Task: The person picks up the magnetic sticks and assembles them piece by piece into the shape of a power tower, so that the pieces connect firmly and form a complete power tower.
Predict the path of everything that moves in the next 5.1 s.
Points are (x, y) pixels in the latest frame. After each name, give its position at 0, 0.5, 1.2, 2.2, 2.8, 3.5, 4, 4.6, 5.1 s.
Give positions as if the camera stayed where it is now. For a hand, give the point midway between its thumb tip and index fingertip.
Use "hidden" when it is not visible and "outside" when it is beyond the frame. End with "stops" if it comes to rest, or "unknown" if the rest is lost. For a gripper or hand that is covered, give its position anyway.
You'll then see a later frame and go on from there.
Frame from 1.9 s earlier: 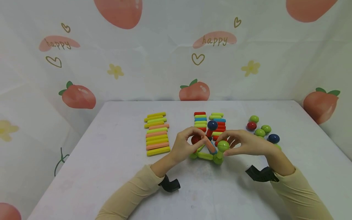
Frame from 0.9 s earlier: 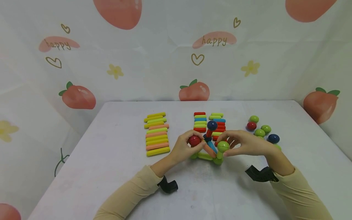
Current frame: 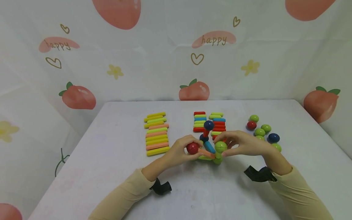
long yellow magnetic stick: (158, 151) (158, 151) (166, 149) (188, 133) (192, 135) (196, 139) stops
left hand: (201, 151) (199, 150) (169, 152) (185, 125) (190, 128) (195, 129) (199, 128) (192, 136) (190, 154)

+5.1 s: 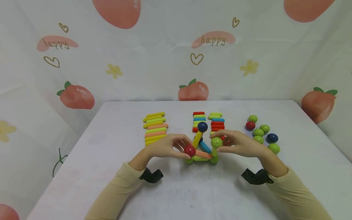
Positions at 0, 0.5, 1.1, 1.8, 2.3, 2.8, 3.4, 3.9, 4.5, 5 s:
long yellow magnetic stick: (197, 140) (195, 142) (197, 141) (196, 143) (197, 143) (197, 143) (196, 144) (196, 145) (196, 148) hidden
long pink magnetic stick: (154, 146) (154, 146) (154, 146) (166, 145) (177, 136) (201, 123) (204, 134) (202, 136) hidden hidden
left hand: (189, 154) (197, 162) (199, 159) (168, 147) (177, 131) (197, 118) (207, 130) (207, 135) (212, 137) (214, 139)

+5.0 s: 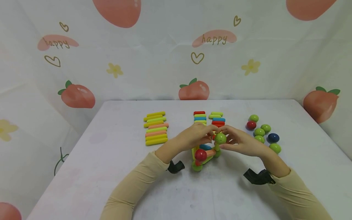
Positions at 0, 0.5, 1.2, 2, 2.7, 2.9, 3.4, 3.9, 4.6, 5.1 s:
magnetic stick-and-ball tower: (204, 150) (204, 151) (203, 150) (200, 151) (195, 151) (196, 152) (196, 152) (200, 153) (197, 152) (188, 143)
long pink magnetic stick: (211, 153) (210, 153) (209, 154) (208, 155) (203, 155) (203, 155) (204, 155) (209, 157) (206, 154) (197, 143)
long yellow magnetic stick: hidden hidden (196, 146) (191, 149) (187, 151) (187, 151) (188, 151) (193, 152) (189, 152) (182, 145)
long pink magnetic stick: hidden (209, 137) (207, 140) (202, 142) (196, 143) (196, 143) (198, 143) (203, 145) (198, 143) (188, 135)
short red magnetic stick: hidden hidden hidden hidden (220, 144) (220, 143) (221, 132) (202, 133) (198, 137) (186, 129)
left hand: (214, 139) (216, 138) (208, 134) (191, 133) (182, 147) (182, 146) (184, 146) (189, 146) (184, 147) (176, 143)
right hand: (217, 142) (217, 141) (218, 142) (214, 142) (212, 139) (218, 142) (220, 135) (203, 135) (208, 130) (220, 142)

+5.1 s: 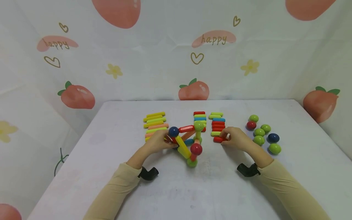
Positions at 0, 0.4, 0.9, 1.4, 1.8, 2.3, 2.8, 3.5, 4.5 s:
magnetic stick-and-ball tower: (188, 143) (190, 142) (191, 142) (196, 141) (199, 142) (199, 142) (194, 141) (199, 142) (196, 143)
long pink magnetic stick: (197, 143) (199, 140) (199, 140) (203, 140) (205, 140) (205, 140) hidden hidden hidden
long yellow magnetic stick: (182, 145) (185, 145) (186, 145) (192, 147) (197, 148) (197, 148) (191, 146) (199, 148) (197, 149)
short red magnetic stick: (186, 129) (189, 128) (189, 128) (192, 129) (194, 130) (194, 130) (189, 128) (193, 130) (190, 132)
short red magnetic stick: (219, 140) (222, 146) (219, 154) (213, 133) (210, 132) (209, 134) (203, 133) (206, 128) (203, 131)
short lime-green magnetic stick: (216, 134) (216, 134) (216, 134) hidden hidden hidden (218, 136) (205, 134) (196, 142)
left hand: (176, 143) (178, 142) (178, 142) (183, 146) (186, 149) (187, 149) (181, 146) (188, 150) (182, 143)
right hand: (220, 142) (220, 139) (216, 157) (211, 133) (209, 129) (208, 135) (219, 138) (209, 139) (204, 139)

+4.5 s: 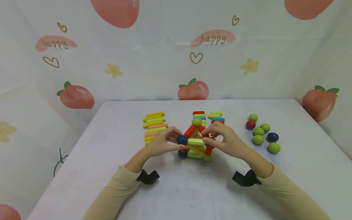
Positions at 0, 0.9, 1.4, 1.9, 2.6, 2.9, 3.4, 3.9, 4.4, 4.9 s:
magnetic stick-and-ball tower: (196, 142) (186, 141) (191, 141) (195, 141) (195, 141) stops
long yellow magnetic stick: (197, 149) (185, 147) (189, 147) (193, 146) (192, 147) stops
long pink magnetic stick: hidden (185, 133) (190, 133) (194, 133) (193, 134) stops
short red magnetic stick: (190, 131) (183, 129) (187, 129) (192, 128) (190, 129) stops
short red magnetic stick: (202, 131) (195, 133) (200, 133) (204, 132) (203, 133) stops
short lime-green magnetic stick: (196, 142) (184, 141) (189, 139) (193, 139) (192, 140) stops
short red magnetic stick: hidden (202, 130) (207, 110) (204, 112) (201, 114) stops
short lime-green magnetic stick: hidden (202, 125) (202, 125) hidden hidden hidden (203, 123) (210, 130) (208, 139) (208, 138)
left hand: (182, 143) (171, 138) (176, 137) (180, 136) (179, 138) stops
right hand: (203, 138) (201, 133) (206, 113) (203, 115) (207, 111) (202, 125) (204, 123) (208, 136) (208, 126) (200, 125)

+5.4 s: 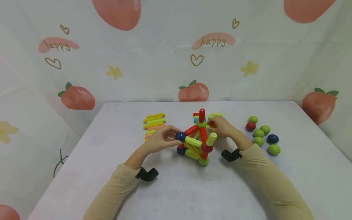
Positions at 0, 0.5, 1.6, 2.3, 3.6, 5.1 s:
magnetic stick-and-ball tower: (196, 143) (199, 142) (204, 143) (206, 144) (198, 143) (200, 143)
long yellow magnetic stick: (193, 149) (195, 148) (201, 148) (203, 150) (194, 149) (197, 149)
short red magnetic stick: (191, 130) (195, 130) (201, 129) (203, 131) (194, 130) (197, 130)
short red magnetic stick: (204, 134) (208, 134) (213, 135) (215, 136) (206, 135) (209, 135)
short lime-green magnetic stick: (194, 142) (197, 141) (203, 141) (205, 142) (195, 142) (198, 141)
short lime-green magnetic stick: (211, 139) (215, 139) (222, 139) (224, 140) (213, 140) (216, 140)
short lime-green magnetic stick: (209, 126) (218, 121) (204, 118) (195, 128) (185, 128) (188, 127)
red magnetic ball: (251, 126) (251, 126) hidden hidden (244, 121) (210, 107)
left hand: (179, 139) (182, 138) (188, 137) (190, 138) (181, 137) (184, 137)
right hand: (206, 128) (218, 118) (206, 120) (200, 123) (241, 119) (256, 125)

